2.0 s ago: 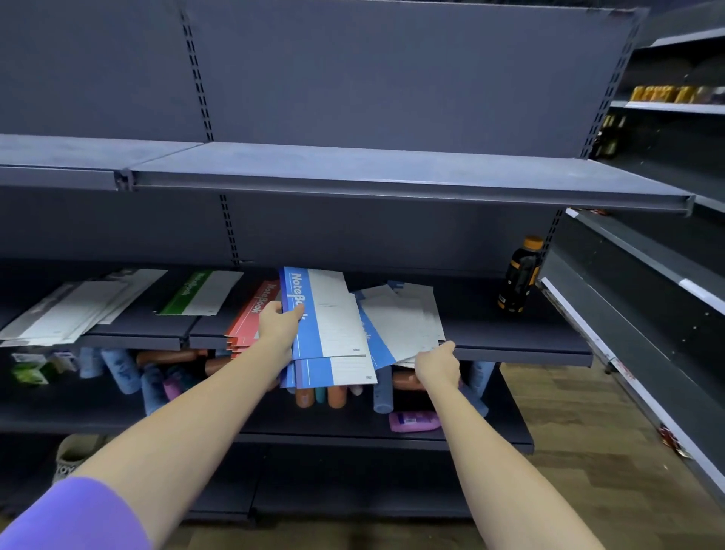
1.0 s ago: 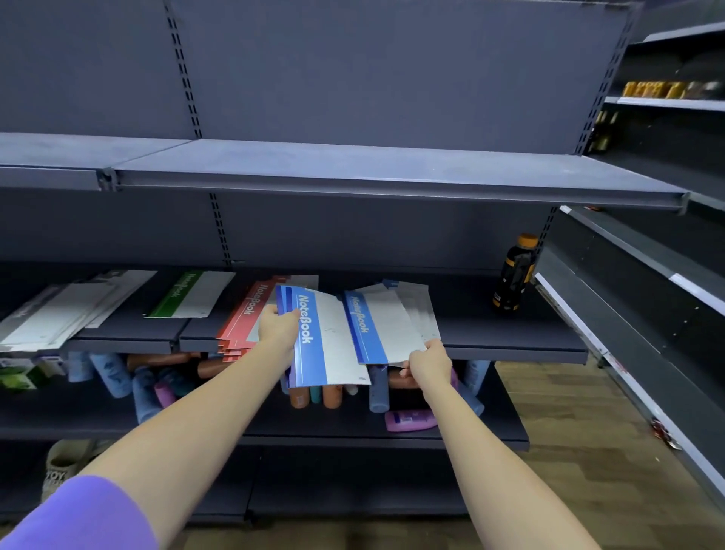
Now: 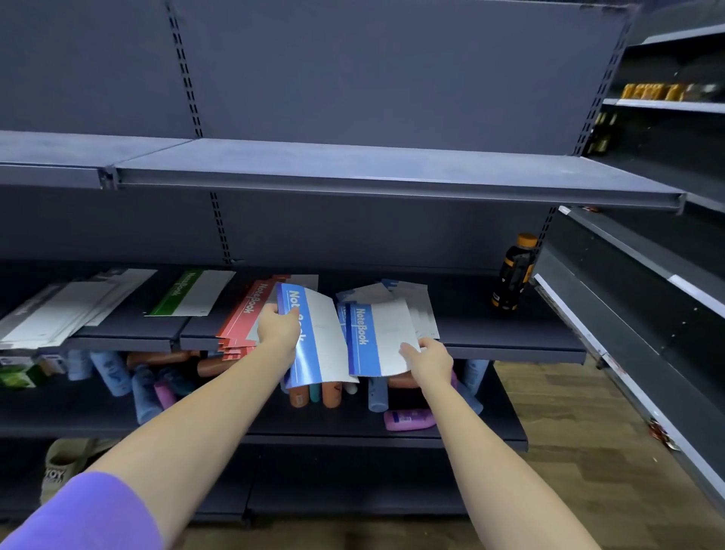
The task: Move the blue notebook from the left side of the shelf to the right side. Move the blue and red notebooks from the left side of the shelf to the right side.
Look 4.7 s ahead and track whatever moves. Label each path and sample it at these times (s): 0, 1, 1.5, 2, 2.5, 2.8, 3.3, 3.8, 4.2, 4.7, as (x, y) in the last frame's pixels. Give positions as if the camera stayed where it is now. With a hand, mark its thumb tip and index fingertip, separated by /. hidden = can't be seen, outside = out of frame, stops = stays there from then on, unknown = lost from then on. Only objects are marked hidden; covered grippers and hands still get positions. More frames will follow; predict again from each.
blue and white notebook: (316, 336) (368, 325) (381, 330) (384, 324) (384, 324) (384, 324) hidden hidden hidden hidden
left hand: (295, 307)/(289, 314) (323, 315)/(321, 300) (326, 329)/(329, 323) (232, 364)/(239, 360) outside/(1, 417) outside outside outside outside outside
right hand: (406, 346)/(415, 349) (401, 341)/(407, 349) (408, 360)/(409, 355) (285, 384)/(289, 383) (72, 424)/(81, 420) outside outside outside outside outside

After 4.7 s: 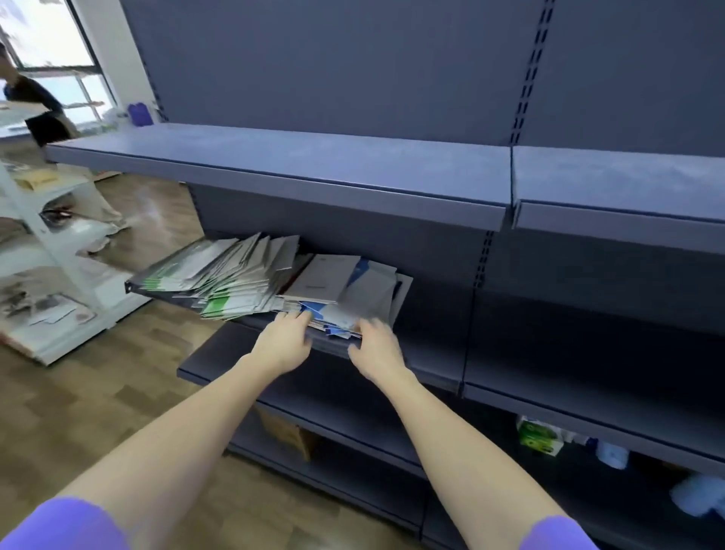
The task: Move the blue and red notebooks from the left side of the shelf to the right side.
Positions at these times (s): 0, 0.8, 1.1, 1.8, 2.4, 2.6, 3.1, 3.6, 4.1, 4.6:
blue and white notebook: (365, 295) (365, 295) (367, 293) (367, 306) (387, 302) (409, 294) (349, 303) (350, 310) (348, 316) (390, 345)
red and white notebook: (322, 278) (322, 278) (321, 273) (322, 280) (323, 291) (321, 298) (301, 281) (301, 281) (300, 284) (334, 315)
left hand: (306, 336)/(309, 316) (307, 295)/(308, 288) (294, 296)/(305, 288) (296, 303)/(305, 295) (289, 340)/(291, 329) (289, 343)/(289, 334) (297, 327)/(297, 289) (292, 335)/(300, 290) (287, 335)/(300, 301) (313, 343)/(328, 317)
right hand: (353, 344)/(356, 329) (336, 317)/(346, 310) (352, 339)/(345, 320) (343, 346)/(351, 321) (383, 337)/(390, 316) (392, 331)/(405, 313) (341, 349)/(339, 311) (334, 318)/(365, 329) (326, 337)/(338, 332) (381, 386)/(384, 363)

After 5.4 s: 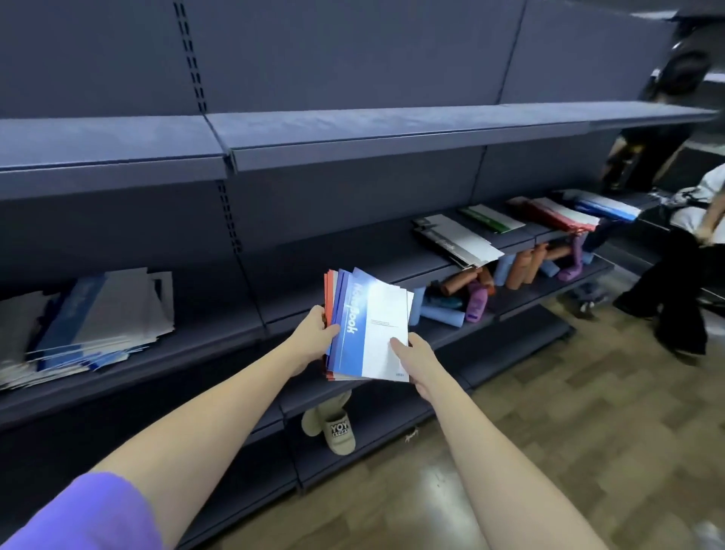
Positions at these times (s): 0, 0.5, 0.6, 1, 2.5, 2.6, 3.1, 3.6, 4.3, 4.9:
blue and white notebook: (373, 329) (416, 281) (422, 269) (435, 248) (512, 231) (520, 225) (557, 215) (585, 203) (595, 201) (607, 211)
blue and white notebook: hidden hidden hidden hidden hidden hidden hidden (579, 205) (593, 197) (590, 192)
red and white notebook: (330, 306) (380, 258) (388, 248) (400, 232) (469, 238) (479, 232) (522, 216) (549, 204) (560, 198) (560, 196)
left hand: (337, 323)/(333, 321) (396, 265)/(392, 263) (405, 256)/(399, 254) (418, 240)/(412, 242) (506, 222)/(489, 230) (514, 218)/(498, 225) (549, 205)/(535, 211) (574, 196)/(562, 202) (588, 190)/(572, 198) (586, 189)/(575, 195)
right hand: (393, 341)/(390, 343) (432, 294)/(432, 289) (437, 282)/(438, 278) (447, 245)/(447, 247) (507, 232)/(502, 229) (516, 225)/(511, 223) (556, 215)/(552, 212) (587, 200)/(583, 197) (600, 196)/(596, 192) (590, 187)/(586, 190)

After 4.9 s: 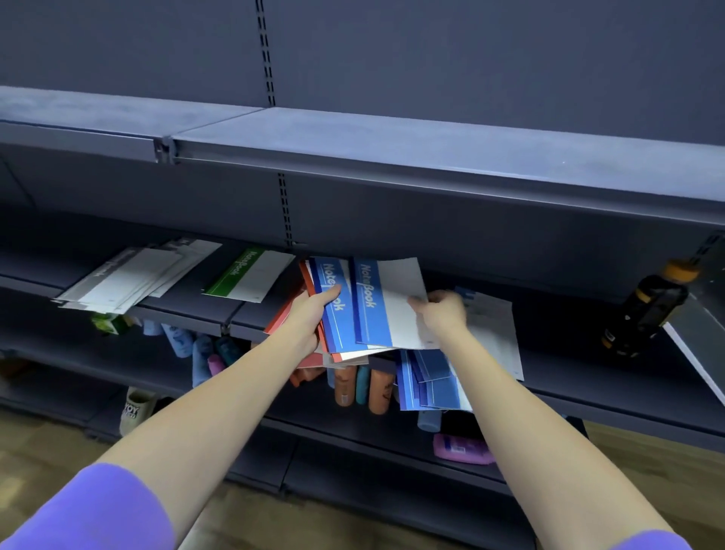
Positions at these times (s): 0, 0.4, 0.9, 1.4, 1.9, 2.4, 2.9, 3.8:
blue and white notebook: (391, 303) (433, 330) (432, 358) hidden hidden hidden hidden hidden
blue and white notebook: (336, 306) (357, 310) (383, 302) (439, 330) (436, 330) (462, 339) stops
red and white notebook: (309, 281) (312, 283) (337, 272) (366, 306) (353, 297) (408, 318) (448, 336) (333, 304)
left hand: (342, 289)/(339, 292) (341, 293)/(332, 295) (367, 282)/(360, 287) (357, 287)/(350, 287) (337, 277)/(335, 280) (394, 294)/(391, 294) (377, 304)/(374, 299) (298, 278)/(303, 288)
right hand: (411, 297)/(420, 301) (457, 324)/(467, 317) (397, 302)/(414, 302) (461, 336)/(474, 320) (456, 332)/(474, 326) (428, 314)/(441, 317) (475, 336)/(484, 332) (351, 307)/(366, 306)

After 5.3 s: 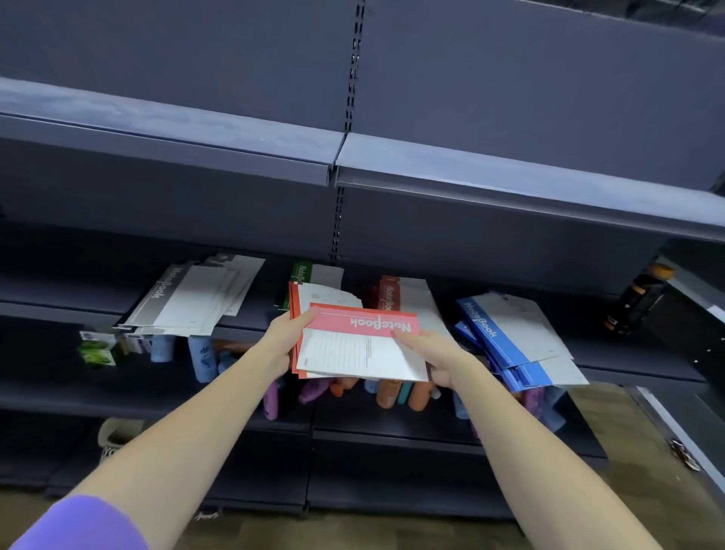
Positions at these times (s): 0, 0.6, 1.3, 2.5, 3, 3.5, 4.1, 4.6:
red and white notebook: (360, 341) (374, 320) (414, 323) hidden (398, 336) (398, 336) hidden hidden
red and white notebook: (325, 296) (340, 354) (345, 319) (378, 307) (357, 273) (350, 327) (387, 315) (407, 325)
red and white notebook: hidden hidden hidden (324, 327) (325, 343) (294, 322) (327, 316) (331, 316)
left hand: (317, 310)/(319, 314) (336, 321)/(333, 313) (337, 304)/(332, 301) (321, 312)/(321, 311) (305, 320)/(306, 320) (294, 310)/(298, 311) (316, 302)/(317, 299) (315, 303)/(314, 300)
right hand: (394, 331)/(390, 340) (385, 339)/(389, 326) (437, 321)/(449, 305) (401, 305)/(407, 299) (382, 281)/(381, 269) (387, 315)/(371, 312) (417, 314)/(420, 300) (427, 328)/(433, 322)

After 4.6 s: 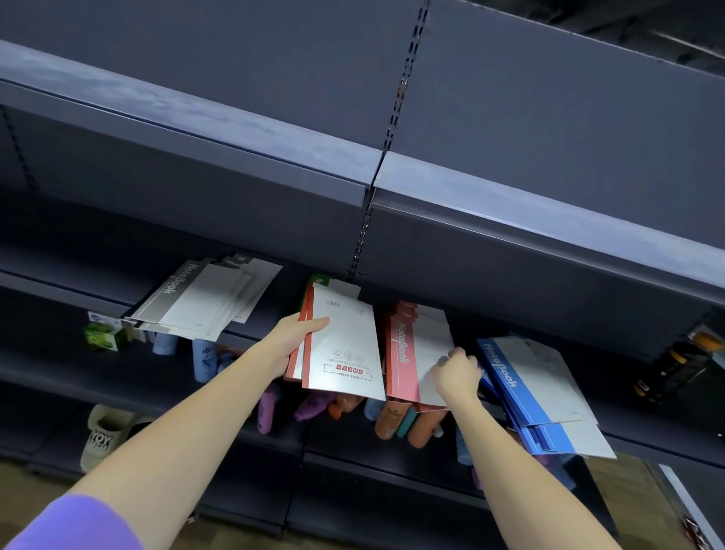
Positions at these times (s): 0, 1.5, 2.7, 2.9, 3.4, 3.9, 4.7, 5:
red and white notebook: (421, 361) (436, 329) (436, 329) (436, 329) hidden hidden hidden hidden
red and white notebook: (343, 341) (383, 356) (432, 360) (428, 359) (433, 373) (474, 398) stops
red and white notebook: hidden (326, 333) (332, 347) (332, 352) (332, 357) (340, 344) (383, 327) (408, 355)
left hand: (329, 324)/(328, 320) (319, 307)/(323, 316) (323, 319)/(324, 326) (325, 325)/(324, 331) (323, 329)/(325, 334) (322, 317)/(324, 326) (326, 319)/(319, 335) (350, 338)/(354, 343)
right hand: (442, 367)/(449, 360) (414, 367)/(419, 354) (395, 361)/(375, 351) (433, 389)/(407, 383) (393, 380)/(387, 363) (380, 396)/(373, 356) (419, 322)/(410, 323) (435, 323)/(443, 327)

